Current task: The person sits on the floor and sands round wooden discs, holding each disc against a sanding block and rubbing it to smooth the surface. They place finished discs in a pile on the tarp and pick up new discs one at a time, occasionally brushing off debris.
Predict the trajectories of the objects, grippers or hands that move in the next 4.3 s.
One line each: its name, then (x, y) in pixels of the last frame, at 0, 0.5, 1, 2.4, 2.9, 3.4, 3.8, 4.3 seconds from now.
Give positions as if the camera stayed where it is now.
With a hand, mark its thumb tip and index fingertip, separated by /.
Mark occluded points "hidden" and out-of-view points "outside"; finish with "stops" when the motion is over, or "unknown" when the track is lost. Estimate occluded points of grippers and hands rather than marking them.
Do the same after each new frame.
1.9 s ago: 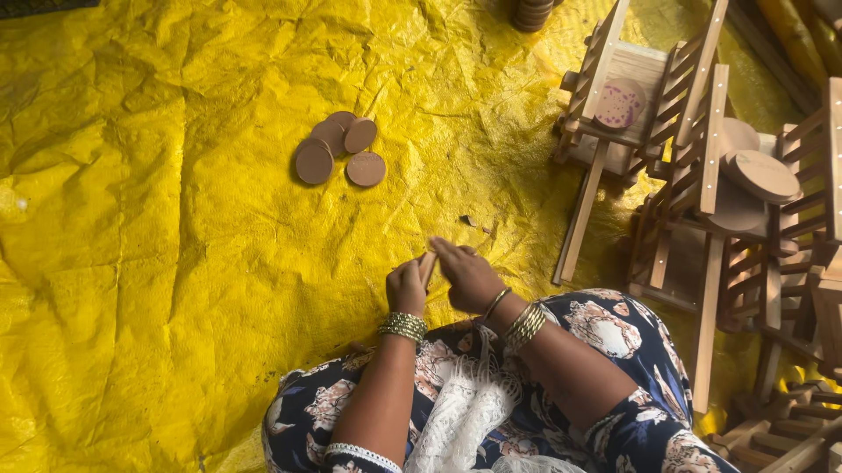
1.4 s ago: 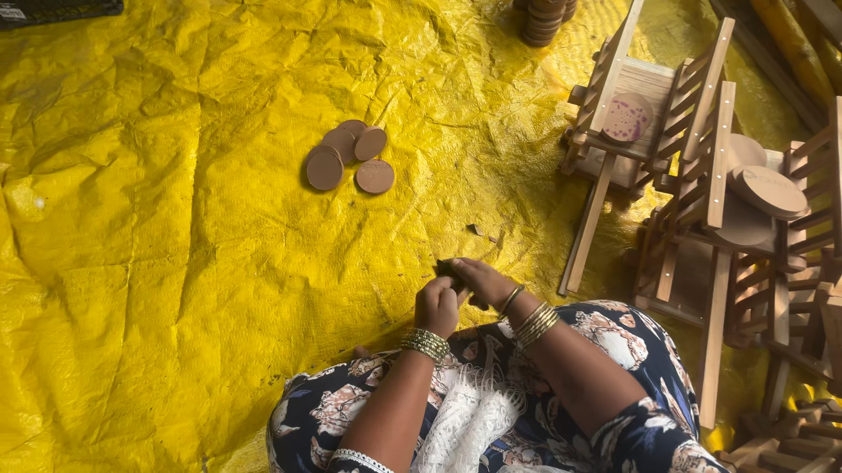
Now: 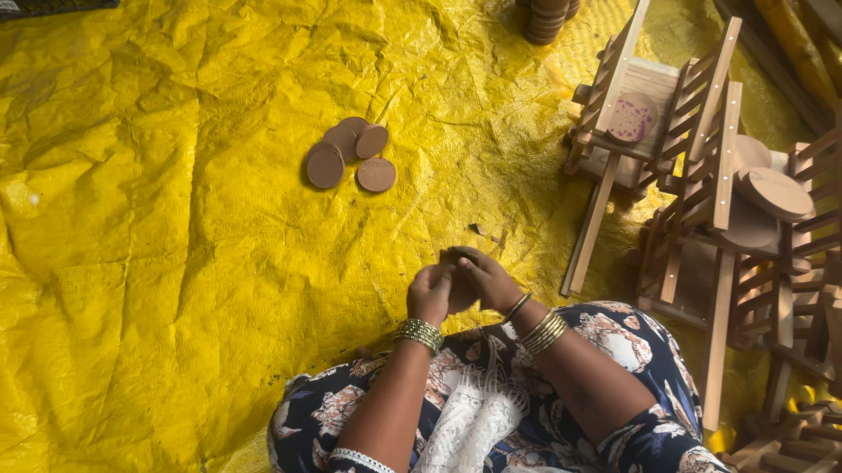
round wooden disc: (459, 288) (413, 269) (444, 286) (473, 298) (439, 293) (438, 271) (451, 301) (433, 280)
dark folded sandpaper piece: (451, 258) (429, 258) (446, 257) (458, 266) (448, 253) (458, 243) (444, 263) (451, 243)
left hand: (449, 267)/(444, 268) (408, 260)/(418, 264) (434, 266)/(437, 264) (468, 281)/(470, 272) (435, 268)/(441, 261) (426, 266)/(415, 258) (442, 273)/(447, 272) (419, 260)/(427, 259)
right hand: (454, 271)/(443, 257) (441, 288)/(440, 253) (450, 274)/(448, 248) (456, 269)/(435, 269) (456, 284)/(449, 258) (463, 259)/(460, 233) (452, 275)/(436, 265) (454, 275)/(455, 235)

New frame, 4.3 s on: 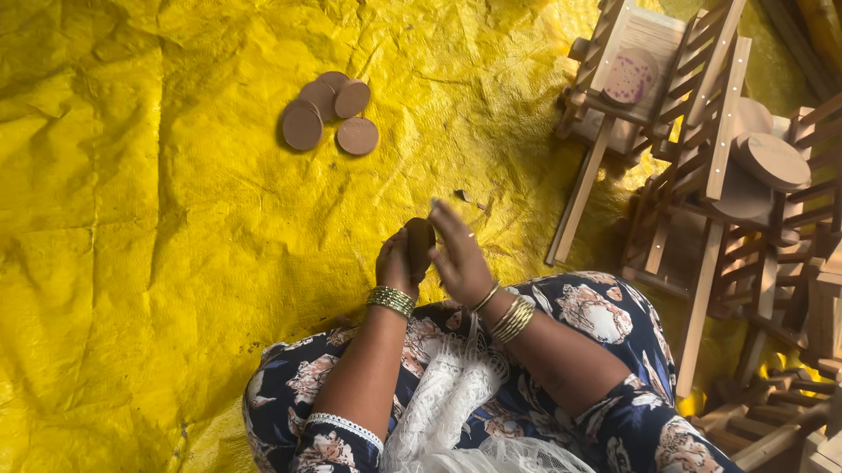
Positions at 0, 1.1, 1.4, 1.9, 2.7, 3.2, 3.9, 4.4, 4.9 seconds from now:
round wooden disc: (418, 247) (420, 248) (444, 258) (403, 251) (423, 261) (420, 251) (411, 254) (416, 253) (415, 260)
dark folded sandpaper piece: (435, 210) (437, 216) (445, 221) (397, 243) (409, 227) (425, 215) (435, 202) (447, 207) (408, 223)
left hand: (404, 228)/(413, 226) (416, 236)/(415, 227) (430, 245)/(439, 228) (385, 229)/(412, 216) (404, 236)/(427, 230) (391, 230)/(417, 222) (377, 229)/(409, 222) (379, 228)/(413, 218) (381, 229)/(417, 223)
right hand: (438, 243)/(440, 202) (438, 239)/(438, 209) (448, 234)/(428, 224) (415, 278)/(404, 243) (426, 238)/(413, 213) (424, 254)/(423, 205) (434, 258)/(422, 201) (448, 252)/(433, 204) (432, 271)/(411, 224)

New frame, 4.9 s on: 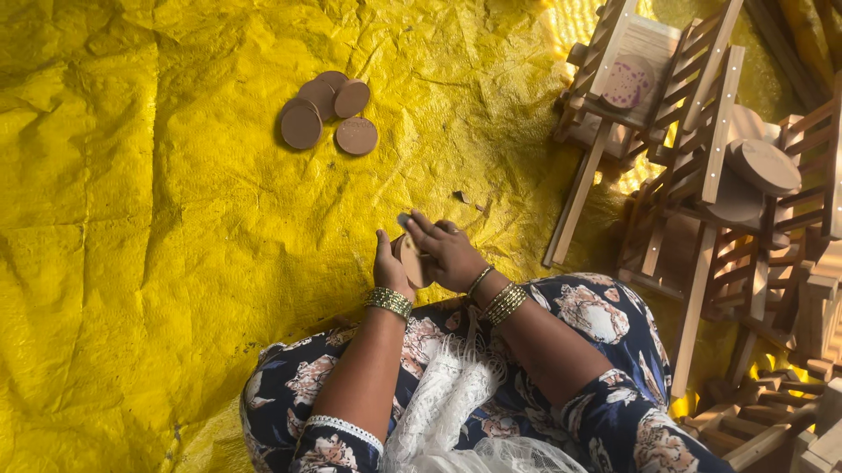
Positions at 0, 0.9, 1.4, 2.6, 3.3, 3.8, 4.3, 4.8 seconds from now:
round wooden disc: (412, 261) (403, 260) (399, 262) (405, 250) (422, 253) (416, 253) (416, 256) (415, 243)
dark folded sandpaper piece: (405, 223) (391, 242) (389, 244) (397, 235) (423, 213) (415, 218) (399, 226) (421, 211)
left hand: (377, 230)/(414, 224) (364, 228)/(404, 220) (363, 233)/(403, 230) (379, 226)/(408, 212) (403, 233)/(428, 231) (393, 234)/(416, 224) (398, 231)/(425, 217) (402, 240)/(417, 212)
right hand: (429, 272)/(409, 225) (431, 273)/(396, 240) (425, 274)/(396, 241) (433, 276)/(402, 238) (440, 249)/(421, 204) (433, 254)/(417, 210) (425, 263)/(401, 226) (436, 253)/(421, 205)

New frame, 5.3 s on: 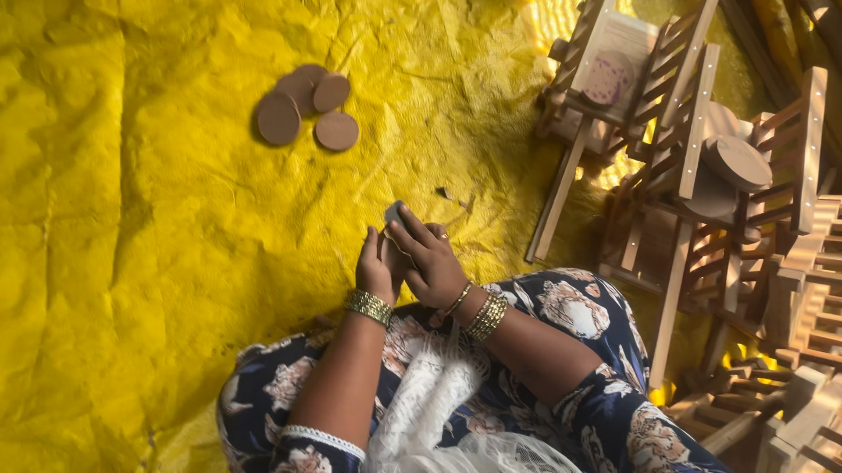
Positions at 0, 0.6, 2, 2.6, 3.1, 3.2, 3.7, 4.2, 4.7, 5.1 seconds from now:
round wooden disc: (392, 252) (393, 248) (390, 244) (391, 246) (388, 243) (390, 247) (394, 250) (380, 243) stops
dark folded sandpaper piece: (395, 217) (397, 209) (403, 206) (399, 209) (426, 205) (416, 198) (410, 199) (387, 219) (395, 212) (392, 224)
left hand: (370, 231)/(402, 220) (371, 231)/(395, 218) (368, 232)/(386, 210) (367, 230)/(390, 214) (361, 229)/(385, 210) (366, 229)/(387, 215) (370, 234)/(391, 220) (352, 226)/(377, 212) (370, 230)/(374, 207) (362, 226)/(353, 218)
right hand: (410, 269)/(392, 222) (416, 257)/(399, 209) (421, 264)/(391, 222) (415, 247)/(401, 202) (421, 247)/(414, 201) (415, 241)/(407, 198) (414, 247)/(402, 205) (402, 258)/(388, 225) (422, 256)/(398, 217) (416, 262)/(392, 212)

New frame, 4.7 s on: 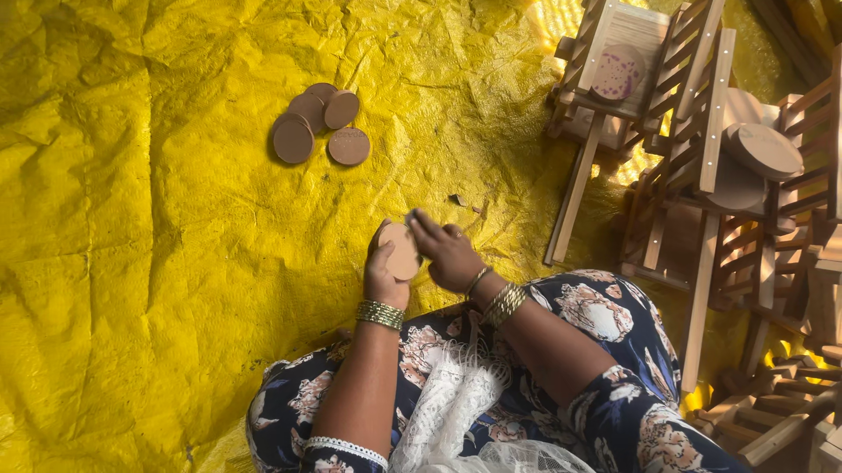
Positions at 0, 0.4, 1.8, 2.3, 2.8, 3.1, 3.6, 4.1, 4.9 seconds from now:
round wooden disc: (399, 252) (396, 249) (432, 269) (433, 274) (424, 255) (399, 256) (443, 275) (388, 248) (419, 257)
dark folded sandpaper piece: (412, 221) (409, 233) (422, 235) (428, 234) (428, 219) (412, 236) (439, 210) (419, 238) (426, 221)
left hand: (388, 240)/(391, 217) (380, 236)/(371, 229) (421, 246)/(414, 240) (429, 250)/(427, 239) (414, 248)/(400, 233) (390, 236)/(394, 234) (438, 253)/(434, 247) (367, 232)/(365, 231) (410, 237)/(403, 230)
right hand: (441, 263)/(414, 226) (435, 270)/(408, 221) (423, 249)/(417, 236) (431, 230)/(418, 239) (435, 221)/(423, 222) (418, 248)/(427, 207) (438, 218)/(425, 207) (423, 252)/(419, 234) (435, 236)/(429, 219)

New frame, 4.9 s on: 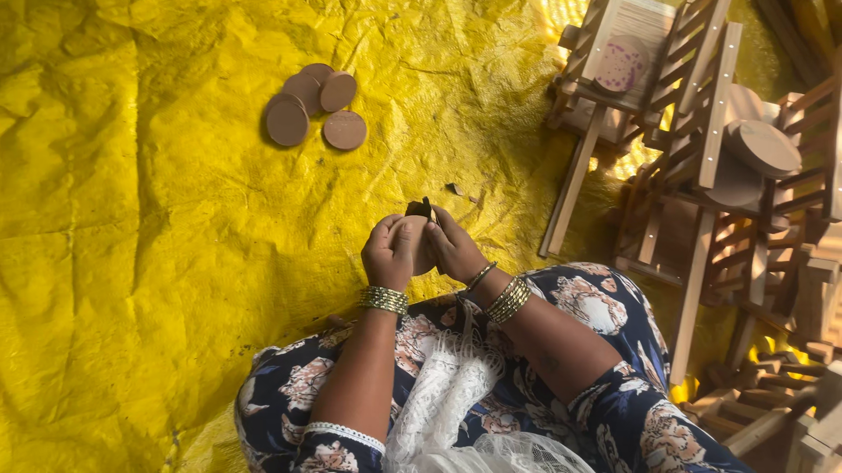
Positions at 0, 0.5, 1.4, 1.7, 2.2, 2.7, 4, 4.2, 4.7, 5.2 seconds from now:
round wooden disc: (413, 246) (407, 244) (403, 243) (402, 245) (415, 219) (405, 236) (439, 268) (428, 249) (381, 255) hidden
dark folded sandpaper piece: (421, 210) (423, 213) (422, 218) (420, 218) (439, 204) (431, 222) (431, 217) (446, 199) (395, 234) (360, 258)
left hand: (405, 225)/(398, 218) (397, 223)/(390, 216) (398, 224)/(393, 219) (398, 225)/(391, 219) (405, 239)/(400, 216) (400, 231)/(396, 223) (433, 244)/(433, 238) (410, 228)/(410, 220) (382, 224)/(403, 216) (330, 242)/(364, 229)
right hand: (430, 225)/(424, 208) (429, 226)/(419, 213) (426, 224)/(417, 212) (426, 222)/(417, 211) (437, 212)/(433, 197) (423, 228)/(413, 216) (433, 226)/(426, 210) (440, 210)/(425, 205) (391, 260)/(401, 211) (378, 280)/(368, 235)

